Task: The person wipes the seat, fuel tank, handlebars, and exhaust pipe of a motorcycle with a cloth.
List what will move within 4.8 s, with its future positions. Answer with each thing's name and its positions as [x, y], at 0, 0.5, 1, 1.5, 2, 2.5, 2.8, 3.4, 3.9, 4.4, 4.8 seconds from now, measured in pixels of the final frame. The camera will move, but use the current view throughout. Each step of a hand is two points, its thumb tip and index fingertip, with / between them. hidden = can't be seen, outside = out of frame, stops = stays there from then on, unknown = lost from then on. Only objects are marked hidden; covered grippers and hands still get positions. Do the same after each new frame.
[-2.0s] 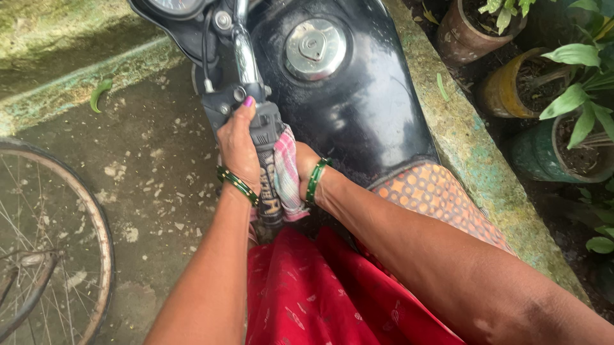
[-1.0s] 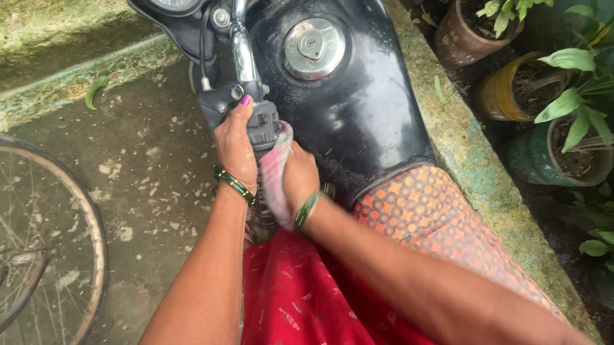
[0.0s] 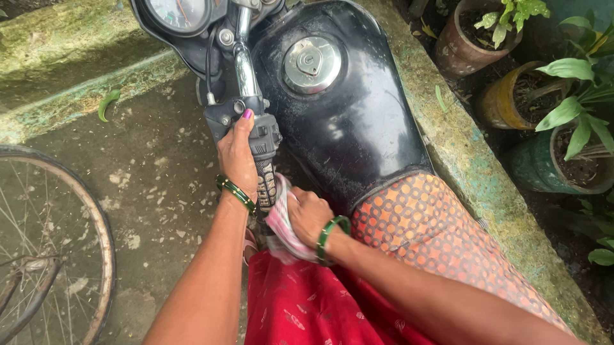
pink, white and green checked cloth: [281, 220] [324, 62] [226, 72] [238, 80] [237, 60] [257, 78] [270, 76] [381, 77] [331, 26] [321, 46] [340, 60]
left hand: [243, 115]/[260, 117] [234, 95]/[211, 89] [246, 99]/[246, 97] [257, 101]/[244, 88] [259, 114]/[226, 91] [290, 130]/[258, 108] [300, 131]/[267, 97] [358, 114]/[340, 67] [318, 67]/[308, 57] [294, 35]/[285, 43] [300, 26]/[289, 38]
right hand: [288, 193]/[289, 198] [343, 39]/[336, 25] [246, 39]/[242, 25] [244, 89]/[248, 68] [248, 45]/[249, 38] [267, 68]/[275, 49] [293, 70]/[294, 64] [381, 121]/[390, 88] [325, 46]/[326, 28] [317, 49]/[312, 36] [336, 85]/[339, 65]

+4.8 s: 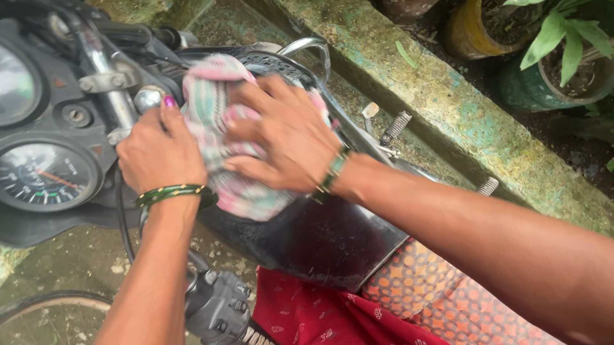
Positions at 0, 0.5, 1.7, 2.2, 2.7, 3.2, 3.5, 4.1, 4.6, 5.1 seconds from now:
pink, white and green checked cloth: [235, 134] [222, 82] [270, 69] [253, 62] [269, 68] [263, 52] [281, 76] [297, 84] [278, 59] [338, 91]
left hand: [168, 103]/[169, 116] [186, 85]/[180, 81] [277, 80]/[226, 48] [290, 101]/[242, 47] [275, 70]/[230, 31] [278, 52]/[233, 9] [288, 51]/outside [294, 51]/outside [299, 52]/[258, 16] [294, 70]/[281, 51]
right hand: [243, 169]/[237, 140] [221, 67]/[217, 44] [273, 88]/[271, 59] [257, 42]/[256, 28] [255, 69]/[256, 42] [268, 40]/[266, 30] [255, 65]/[262, 45] [269, 62]/[265, 43] [278, 57]/[280, 55] [338, 92]/[338, 95]

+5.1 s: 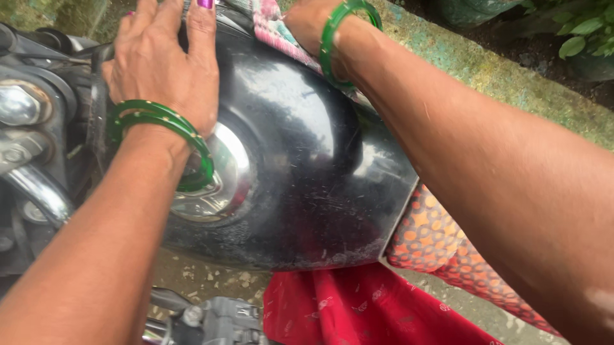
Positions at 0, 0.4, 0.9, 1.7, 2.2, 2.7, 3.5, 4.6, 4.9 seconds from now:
pink, white and green checked cloth: [278, 34] [251, 26] [343, 69] [355, 80] [332, 80] [331, 100] [348, 121] [396, 146] [384, 141]
left hand: [202, 11]/outside [209, 34]/[195, 7] [220, 35]/[198, 0] [216, 31]/[194, 2] [316, 70]/[292, 59] [309, 95]/[285, 75] [312, 113]/[298, 93] [361, 138]/[338, 127] [364, 137]/[343, 127]
right hand: [278, 35]/[280, 40] [261, 13]/[261, 27] [358, 66]/[367, 70] [363, 66]/[375, 87] [341, 66]/[338, 67] [335, 86]/[340, 85] [367, 124]/[357, 114] [413, 158]/[405, 148] [395, 152]/[398, 144]

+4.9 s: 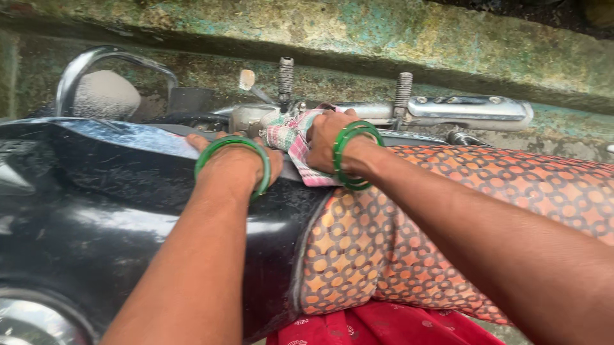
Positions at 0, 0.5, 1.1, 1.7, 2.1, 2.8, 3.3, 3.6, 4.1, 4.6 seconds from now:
pink, white and green checked cloth: [302, 142] [355, 138] [385, 134] [336, 137] [339, 135] [355, 133] [367, 137] [388, 125] [367, 145] [463, 123]
left hand: [274, 150]/[256, 140] [277, 151]/[258, 142] [322, 161]/[301, 144] [316, 161]/[295, 140] [309, 160]/[290, 140] [290, 157]/[272, 139] [314, 154]/[294, 133] [326, 150]/[302, 131] [315, 151]/[294, 131] [431, 117]/[409, 135]
right hand: [314, 152]/[319, 140] [365, 141]/[374, 140] [399, 138]/[395, 128] [352, 145]/[338, 132] [355, 136]/[346, 127] [361, 137]/[361, 122] [387, 145]/[375, 132] [406, 129]/[408, 128] [389, 147]/[374, 135] [472, 130]/[469, 115]

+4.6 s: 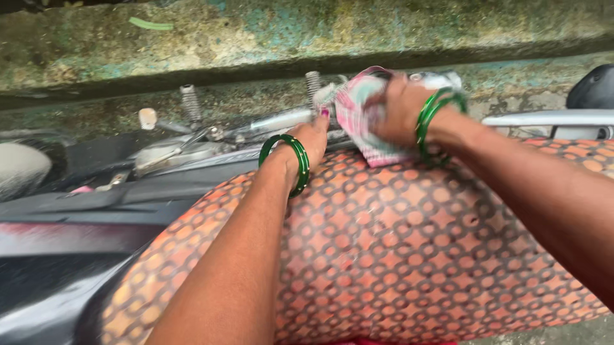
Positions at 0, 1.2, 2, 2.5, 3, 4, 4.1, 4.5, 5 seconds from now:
pink, white and green checked cloth: [365, 115] [385, 146] [383, 152] [404, 139] [404, 150] [375, 131] [374, 129] [382, 129] [374, 124]
left hand: [326, 117]/[319, 138] [366, 100]/[357, 131] [372, 93]/[361, 129] [378, 100]/[365, 133] [387, 103]/[374, 143] [358, 89]/[348, 125] [356, 90]/[351, 129] [349, 98]/[340, 131] [351, 96]/[340, 133]
right hand: [373, 122]/[371, 105] [370, 131]/[360, 132] [370, 151]/[367, 131] [381, 127]/[403, 138] [382, 130]/[398, 138] [371, 139]/[373, 134] [367, 133]/[378, 126] [375, 141]/[388, 128] [377, 129]/[388, 125]

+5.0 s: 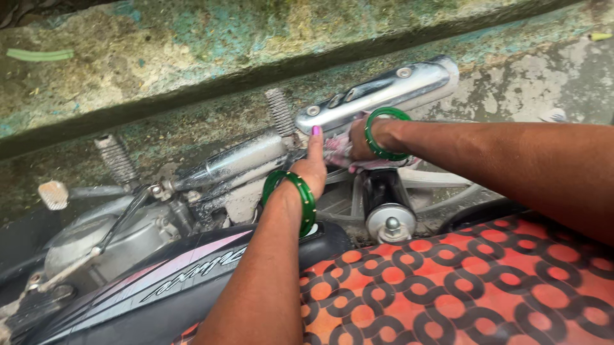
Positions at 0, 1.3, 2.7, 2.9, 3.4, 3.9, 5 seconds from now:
pink, white and green checked cloth: [350, 150] [358, 156] [187, 290] [116, 328] outside outside outside
left hand: [315, 128]/[309, 167] [309, 148]/[295, 173] [97, 232]/[95, 256] [63, 229]/[70, 255] outside outside unknown
right hand: [354, 158]/[368, 149] [360, 168]/[380, 157] [264, 284]/[225, 281] [157, 329]/[117, 325] [141, 320]/[105, 323] [30, 308]/[33, 298] unknown

